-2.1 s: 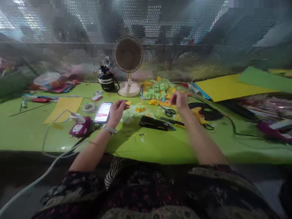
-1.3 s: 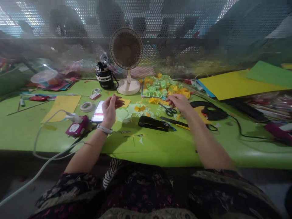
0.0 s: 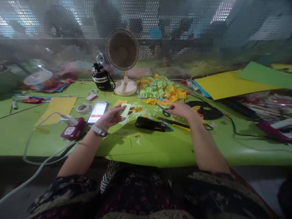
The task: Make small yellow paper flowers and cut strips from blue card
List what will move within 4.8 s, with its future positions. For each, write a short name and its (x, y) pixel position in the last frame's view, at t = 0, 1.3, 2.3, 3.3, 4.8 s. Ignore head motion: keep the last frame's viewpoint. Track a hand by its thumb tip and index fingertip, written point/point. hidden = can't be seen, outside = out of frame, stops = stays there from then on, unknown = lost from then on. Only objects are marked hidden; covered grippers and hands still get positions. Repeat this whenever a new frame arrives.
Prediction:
black-handled scissors: (165, 111) (169, 110) (149, 119) (148, 118) (145, 119)
left hand: (126, 107)/(124, 107) (133, 114)/(132, 108) (134, 111)/(132, 111) (135, 113)/(133, 113) (137, 116)/(134, 116)
right hand: (168, 111)/(170, 111) (172, 114)/(175, 114) (145, 126)/(150, 120) (145, 125)/(149, 121) (144, 127)/(149, 122)

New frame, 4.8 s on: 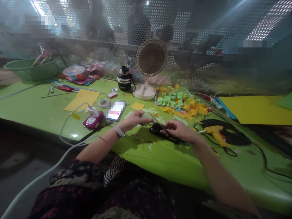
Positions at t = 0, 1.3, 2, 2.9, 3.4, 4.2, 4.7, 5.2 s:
black-handled scissors: (162, 126) (177, 119) (180, 123) hidden hidden hidden hidden hidden
small light green paper square: (146, 116) (137, 112) hidden hidden (133, 117) stops
blue pen-like tool: (185, 143) (185, 143) (185, 143) (185, 143) (185, 143) (185, 143) (185, 143) (181, 132)
thin light green paper strip: hidden hidden hidden (153, 118) (160, 118) (163, 120) (164, 118) (165, 117)
left hand: (155, 121)/(150, 121) (142, 115)/(141, 112) (147, 119)/(142, 119) (152, 118)/(152, 119) (158, 122)/(157, 124) (161, 120)/(163, 116) (159, 116)/(158, 117) (162, 116)/(159, 116)
right hand: (160, 133)/(164, 131) (173, 121)/(180, 123) (178, 123)/(182, 125) (170, 117)/(169, 115) (167, 122)/(160, 119) (167, 119)/(165, 121) (170, 121)/(171, 122) (168, 119)/(170, 122)

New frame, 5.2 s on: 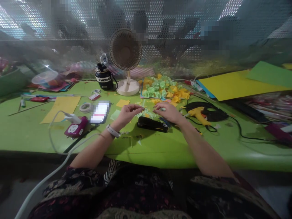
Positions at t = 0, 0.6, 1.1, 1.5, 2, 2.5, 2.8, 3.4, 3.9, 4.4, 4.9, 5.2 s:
blue pen-like tool: (166, 121) (163, 119) (147, 119) (148, 111) (162, 103) (162, 105) (160, 106) (152, 109) (153, 110) (153, 111) stops
thin light green paper strip: (150, 109) (160, 100) (156, 106) (148, 108) (152, 107) (151, 108) (149, 108) (147, 106) (148, 107) stops
left hand: (144, 109)/(143, 109) (160, 119)/(159, 119) (149, 110)/(149, 111) (148, 110)/(148, 110) (147, 109)/(147, 111) (149, 114)/(151, 113) (149, 112)/(150, 113) (146, 108)/(147, 109) (147, 110)/(147, 110) stops
right hand: (153, 111)/(156, 113) (156, 101)/(159, 102) (157, 106)/(158, 106) (144, 119)/(143, 108) (156, 105)/(157, 107) (150, 104)/(158, 107) (148, 105)/(155, 109) (148, 108)/(152, 117) (148, 109)/(152, 118) (149, 110)/(152, 119) (148, 111)/(150, 119) (147, 112)/(149, 121)

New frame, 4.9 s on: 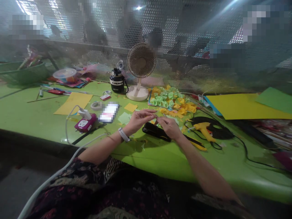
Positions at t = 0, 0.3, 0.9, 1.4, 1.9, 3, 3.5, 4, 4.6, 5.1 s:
blue pen-like tool: (160, 119) (160, 120) (162, 120) (159, 120) (158, 120) (158, 119) (158, 120) (156, 120) stops
left hand: (156, 117)/(155, 117) (155, 117)/(155, 117) (153, 113)/(150, 115) (153, 113)/(150, 114) (153, 114)/(152, 112) (153, 114)/(151, 113) (153, 115)/(150, 114) (153, 115)/(151, 115) (151, 112)/(149, 113) (150, 111)/(148, 111)
right hand: (156, 118)/(156, 126) (155, 119)/(155, 127) (156, 117)/(154, 117) (153, 120)/(152, 119) (154, 119)/(153, 120) (154, 118)/(151, 118) (152, 120)/(151, 119) (152, 120)/(151, 122) (151, 121)/(155, 121) (151, 121)/(155, 123)

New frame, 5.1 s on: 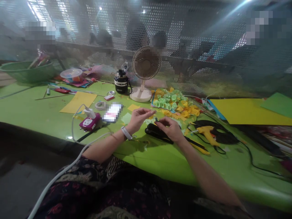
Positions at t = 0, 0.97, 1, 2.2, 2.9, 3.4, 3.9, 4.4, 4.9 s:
blue pen-like tool: (157, 120) (160, 122) (161, 122) (158, 121) (158, 121) (159, 120) (160, 122) (160, 121) (167, 117)
right hand: (155, 123)/(158, 125) (155, 122)/(159, 124) (156, 122)/(159, 124) (156, 121)/(158, 127) (156, 121)/(158, 125) (157, 121)/(158, 123) (155, 123)/(160, 124) (156, 122)/(160, 124) (164, 118)/(164, 120)

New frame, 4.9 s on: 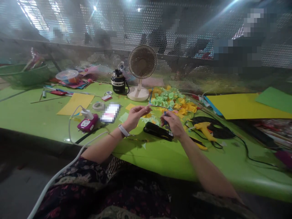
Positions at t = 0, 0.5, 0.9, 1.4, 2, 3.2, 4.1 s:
blue pen-like tool: (165, 115) (164, 121) (162, 122) (169, 116) (171, 114) (164, 120) (160, 120)
thin light green paper strip: (157, 114) (156, 123) (156, 123) (160, 120) (160, 121) (156, 117) (156, 118)
left hand: (148, 107)/(148, 109) (155, 121)/(153, 124) (155, 122)/(153, 124) (159, 122)/(158, 120) (160, 122)/(158, 120) (155, 116)/(154, 116) (156, 116)/(154, 117)
right hand: (162, 116)/(162, 118) (158, 124)/(157, 121) (157, 127)/(157, 126) (160, 115)/(164, 117) (162, 112)/(166, 114) (158, 117)/(159, 124) (156, 120)/(158, 126)

